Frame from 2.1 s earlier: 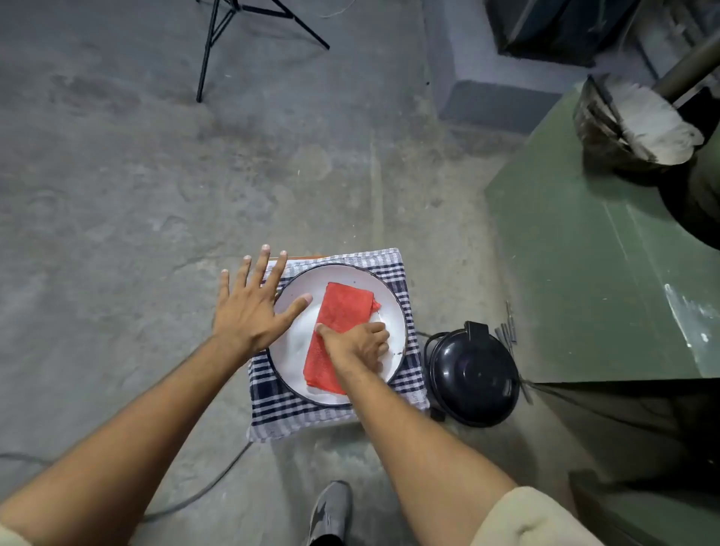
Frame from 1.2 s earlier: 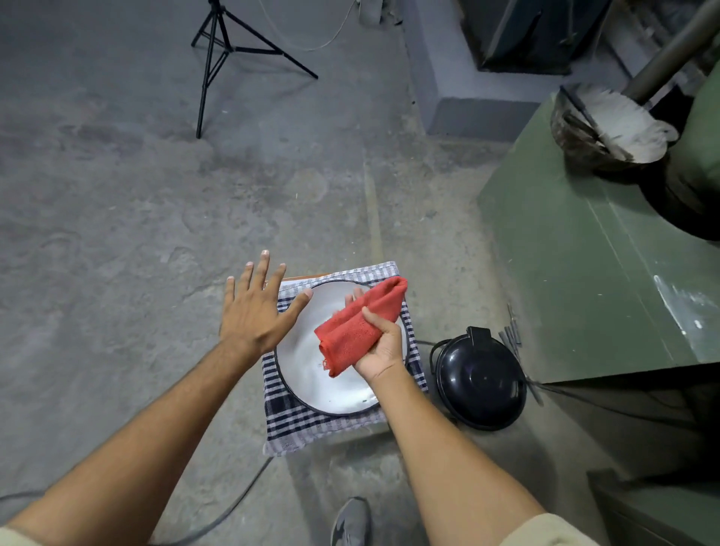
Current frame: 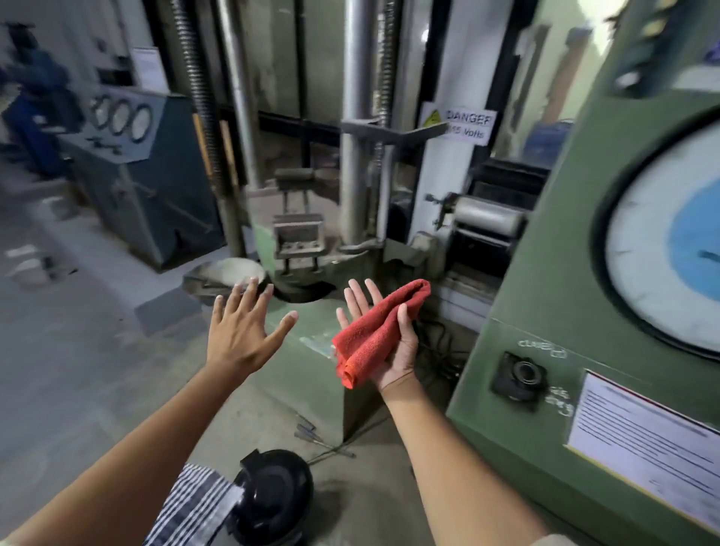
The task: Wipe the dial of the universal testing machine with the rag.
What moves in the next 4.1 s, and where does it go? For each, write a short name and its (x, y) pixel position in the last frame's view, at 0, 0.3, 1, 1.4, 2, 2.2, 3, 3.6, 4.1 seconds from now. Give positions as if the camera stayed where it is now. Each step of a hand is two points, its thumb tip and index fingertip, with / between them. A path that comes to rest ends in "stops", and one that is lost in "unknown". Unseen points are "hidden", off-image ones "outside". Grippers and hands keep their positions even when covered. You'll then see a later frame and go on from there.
red rag: (377, 332) (568, 314) outside outside outside outside outside outside outside
left hand: (299, 312)/(272, 283) (483, 285)/(439, 250) outside/(700, 195) outside outside outside (715, 189)/(698, 135) outside/(715, 127) outside/(717, 128)
right hand: (392, 299)/(368, 285) (596, 282)/(552, 263) outside outside outside outside outside outside outside

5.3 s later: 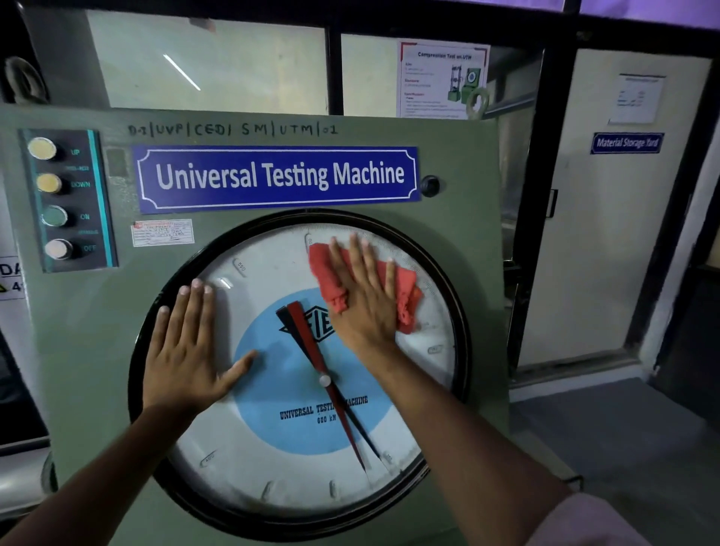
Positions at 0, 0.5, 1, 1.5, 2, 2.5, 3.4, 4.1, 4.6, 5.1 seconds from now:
red rag: (364, 285) (393, 307) (390, 322) (383, 337) (371, 333) (339, 290) (339, 311) (407, 327) (320, 276) (430, 331)
right hand: (334, 289)/(345, 241) (360, 307)/(383, 262) (359, 323)/(378, 274) (356, 347)/(352, 296) (337, 349)/(341, 295) (298, 303)/(297, 247) (309, 332)/(301, 271) (369, 319)/(401, 285) (283, 278)/(301, 224) (399, 322)/(428, 289)

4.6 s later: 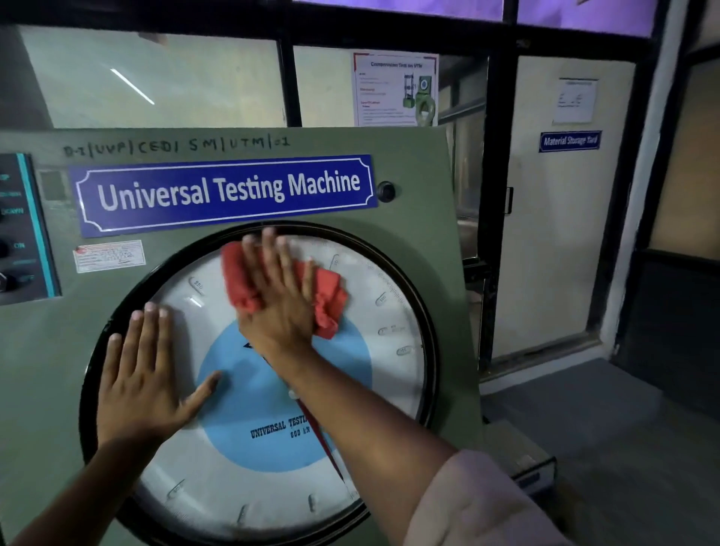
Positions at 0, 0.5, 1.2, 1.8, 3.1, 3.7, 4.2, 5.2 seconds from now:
red rag: (282, 288) (397, 333) (297, 296) (400, 347) (247, 266) (394, 303) (405, 262) (223, 247)
right hand: (244, 293)/(258, 237) (366, 327)/(392, 292) (260, 316)/(262, 257) (372, 326)/(407, 305) (213, 283)/(192, 225) (364, 292)/(393, 261) (371, 238)/(409, 217) (175, 260)/(166, 208)

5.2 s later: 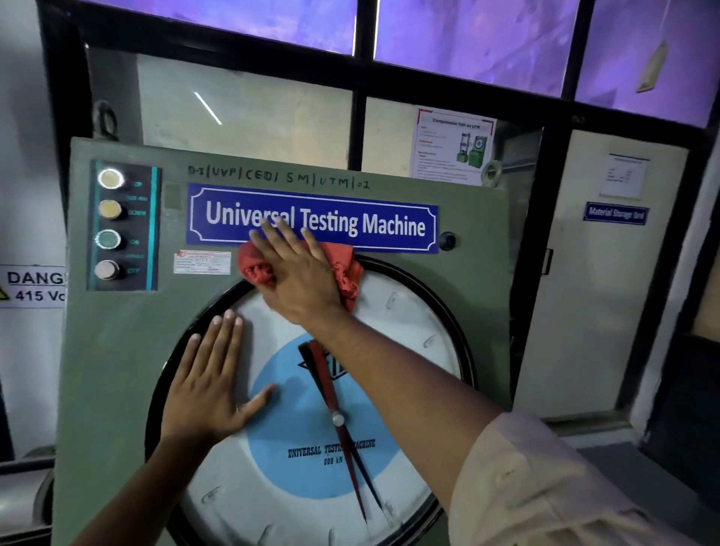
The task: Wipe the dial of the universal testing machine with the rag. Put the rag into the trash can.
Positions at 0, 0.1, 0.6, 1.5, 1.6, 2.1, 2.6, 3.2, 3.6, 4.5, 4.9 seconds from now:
red rag: (299, 270) (323, 265) (450, 322) (347, 341) (350, 347) (414, 296) (245, 337) hidden hidden hidden hidden
left hand: (270, 380)/(230, 319) (271, 380)/(231, 318) (272, 382)/(232, 317) (271, 382)/(232, 321) (274, 381)/(234, 321) (322, 256)/(283, 182) (116, 336)/(44, 225) unknown
right hand: (258, 276)/(259, 229) (289, 263)/(295, 221) (424, 301)/(450, 277) (308, 356)/(315, 301) (314, 353)/(320, 304) (403, 241)/(407, 197) (206, 275)/(212, 227) unknown

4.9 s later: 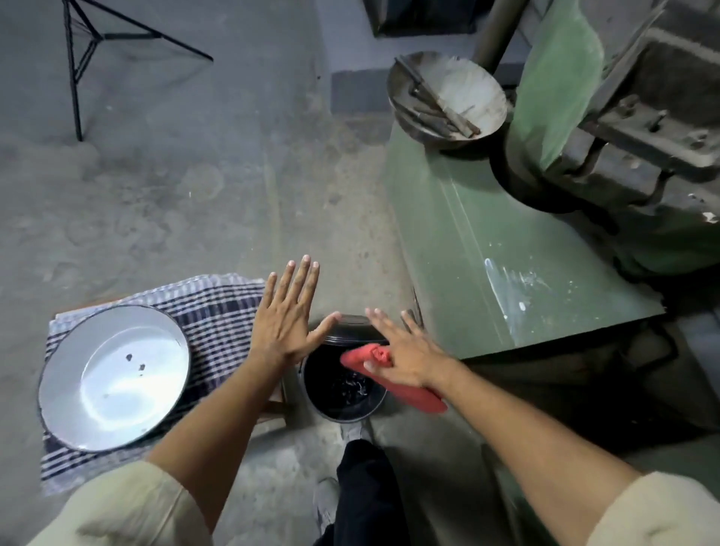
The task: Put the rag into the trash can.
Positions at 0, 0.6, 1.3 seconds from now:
red rag: (393, 377) (343, 373) (343, 373)
left hand: (335, 314)/(311, 267) (308, 353)/(285, 313) (324, 307)/(291, 250)
right hand: (363, 363)/(364, 332) (346, 382)/(344, 351) (366, 305)/(382, 250)

